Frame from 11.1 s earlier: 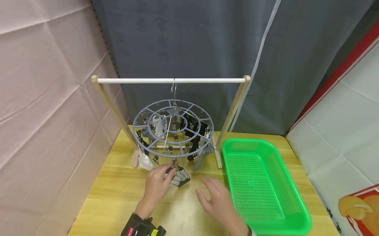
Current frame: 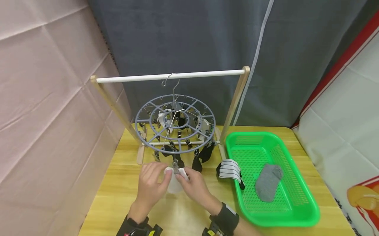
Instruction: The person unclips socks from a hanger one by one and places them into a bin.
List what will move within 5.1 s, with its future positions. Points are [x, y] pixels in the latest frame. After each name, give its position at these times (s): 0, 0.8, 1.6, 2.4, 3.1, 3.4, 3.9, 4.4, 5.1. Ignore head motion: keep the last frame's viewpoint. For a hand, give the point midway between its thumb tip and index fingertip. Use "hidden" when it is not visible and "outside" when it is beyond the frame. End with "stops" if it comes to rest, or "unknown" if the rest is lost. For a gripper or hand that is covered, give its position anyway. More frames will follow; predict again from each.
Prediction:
white ankle sock: [175, 180] [179, 182] [213, 179] [254, 170] stops
black ankle sock: [197, 163] [197, 163] [197, 163] [197, 163] [197, 163] [197, 163] [197, 163] [197, 163] [192, 184]
left hand: [170, 167] [181, 163] [173, 160] [171, 162] [168, 162] [174, 159] [182, 153] [184, 154] [180, 154]
right hand: [177, 177] [179, 179] [218, 176] [258, 157] [202, 143] [196, 148] [187, 167] [189, 165] [179, 175]

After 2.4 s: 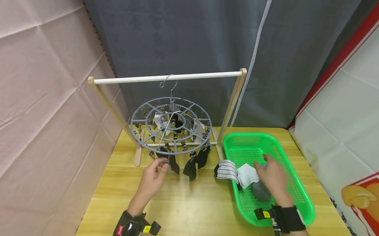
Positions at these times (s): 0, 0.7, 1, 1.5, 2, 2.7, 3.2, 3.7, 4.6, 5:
black ankle sock: [190, 168] [190, 168] [190, 168] [190, 168] [190, 168] [190, 186] [189, 189] [189, 192] [184, 193] [183, 198]
left hand: [169, 163] [167, 163] [173, 161] [180, 154] [182, 155] [179, 156] [172, 167] [180, 166] stops
right hand: [255, 157] [201, 144] [194, 149] [185, 169] [187, 166] [178, 177] [176, 182] [176, 183] [176, 186] [175, 191]

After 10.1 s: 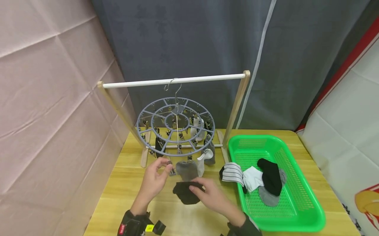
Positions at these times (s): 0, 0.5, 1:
black ankle sock: [187, 192] [253, 167] [262, 184]
right hand: [191, 188] [259, 162] unknown

